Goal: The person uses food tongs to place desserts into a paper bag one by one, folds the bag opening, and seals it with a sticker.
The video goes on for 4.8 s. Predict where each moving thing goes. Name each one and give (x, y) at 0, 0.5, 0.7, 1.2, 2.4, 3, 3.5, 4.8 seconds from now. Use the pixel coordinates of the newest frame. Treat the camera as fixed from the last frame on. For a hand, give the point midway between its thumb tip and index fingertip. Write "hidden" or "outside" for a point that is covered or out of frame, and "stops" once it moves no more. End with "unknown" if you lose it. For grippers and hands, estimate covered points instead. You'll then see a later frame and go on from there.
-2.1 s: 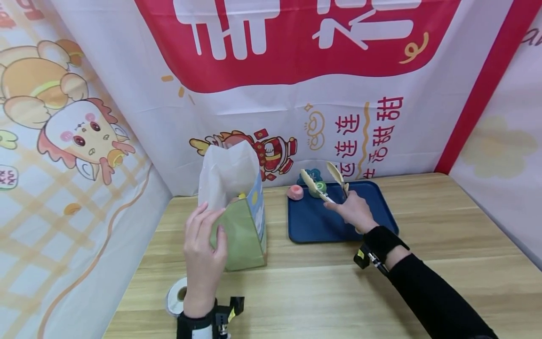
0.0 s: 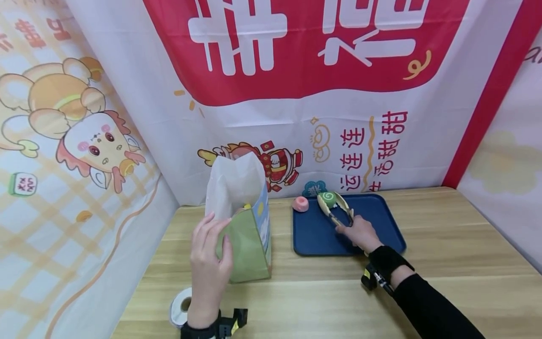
cream-tipped metal food tongs: (341, 214) (343, 210) (343, 210) (341, 210) (334, 211) (317, 205) (307, 198) (262, 205)
green swirl dessert: (329, 199) (331, 194) (331, 193) (328, 192) (316, 184) (296, 176) (286, 167) (249, 206)
right hand: (339, 227) (342, 224) (342, 224) (340, 225) (332, 226) (314, 221) (305, 214) (267, 219)

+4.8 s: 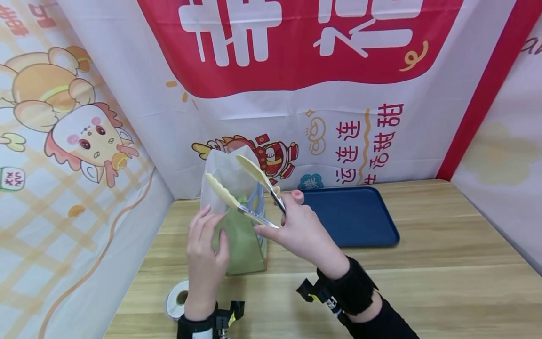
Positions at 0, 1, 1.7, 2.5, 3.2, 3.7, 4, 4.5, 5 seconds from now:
cream-tipped metal food tongs: (256, 200) (303, 189) (304, 198) (307, 205) (306, 209) (307, 211) (307, 211) (310, 210) (310, 207)
right hand: (261, 213) (300, 202) (301, 210) (304, 216) (304, 221) stops

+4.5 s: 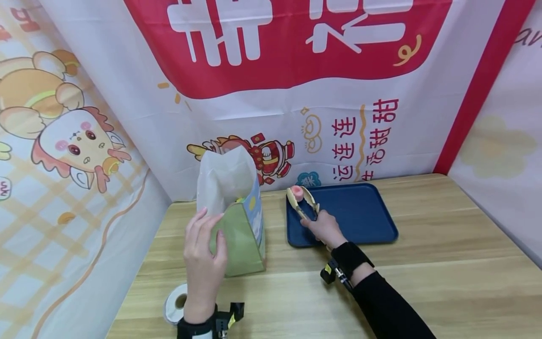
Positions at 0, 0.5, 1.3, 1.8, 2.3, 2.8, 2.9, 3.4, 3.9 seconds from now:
cream-tipped metal food tongs: (307, 209) (308, 206) (304, 198) (301, 192) (293, 185) (266, 189) (262, 190) (253, 194) (252, 193)
pink round dessert: (296, 193) (296, 188) (289, 172) (285, 161) (274, 153) (238, 153) (231, 156) (219, 168) hidden
right hand: (304, 221) (304, 220) (300, 213) (297, 208) (290, 204) (268, 206) (263, 206) (257, 212) (259, 212)

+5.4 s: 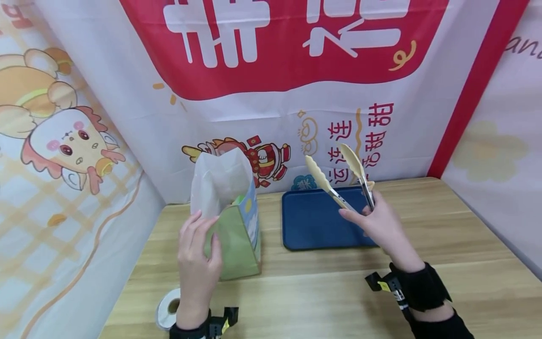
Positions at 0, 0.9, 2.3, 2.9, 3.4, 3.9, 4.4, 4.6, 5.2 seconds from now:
cream-tipped metal food tongs: (348, 188) (384, 186) (401, 205) (402, 211) (404, 215) (408, 223) stops
left hand: (211, 226) (212, 226) (208, 227) (210, 226) (218, 234) (228, 229) (236, 229) (235, 226) (215, 229)
right hand: (347, 204) (377, 202) (393, 216) (396, 221) (399, 222) (377, 191) (267, 164) (243, 164) (242, 165)

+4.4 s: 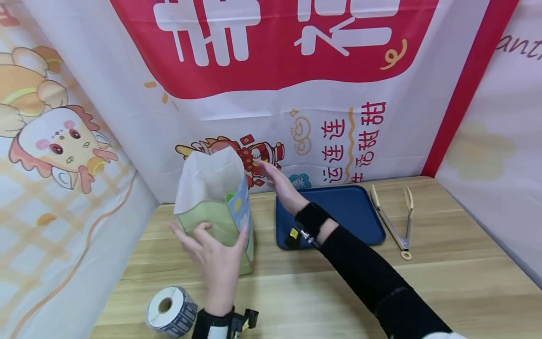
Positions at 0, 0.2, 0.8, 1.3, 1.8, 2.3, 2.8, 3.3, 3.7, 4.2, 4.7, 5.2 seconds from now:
landscape-printed paper bag: (217, 215) (217, 214) (215, 217) (218, 232) (217, 235) (221, 239) (226, 240) (230, 244) (233, 242) (230, 239) (227, 239) (222, 224)
left hand: (227, 228) (225, 225) (206, 228) (170, 216) (180, 219) (182, 219) (189, 222) (190, 236) (197, 238) (189, 243) (177, 293) (173, 309)
right hand: (259, 163) (235, 163) (235, 164) (254, 196) (238, 178) (236, 202) (235, 205) (245, 214) (246, 211) (244, 208) (253, 204) (264, 225)

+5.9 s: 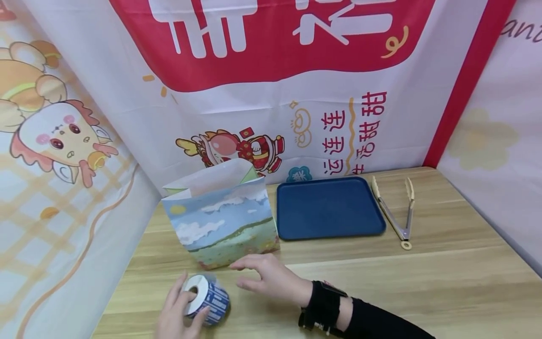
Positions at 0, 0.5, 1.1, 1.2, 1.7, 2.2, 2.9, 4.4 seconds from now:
blue and white sticker roll: (206, 299) (232, 279) (241, 271) (241, 271) (243, 270) (247, 271) stops
left hand: (200, 304) (226, 284) (233, 280) (233, 279) (235, 276) (241, 275) stops
right hand: (228, 275) (234, 269) (240, 263) (240, 263) (240, 265) (239, 269) (242, 267) (245, 266)

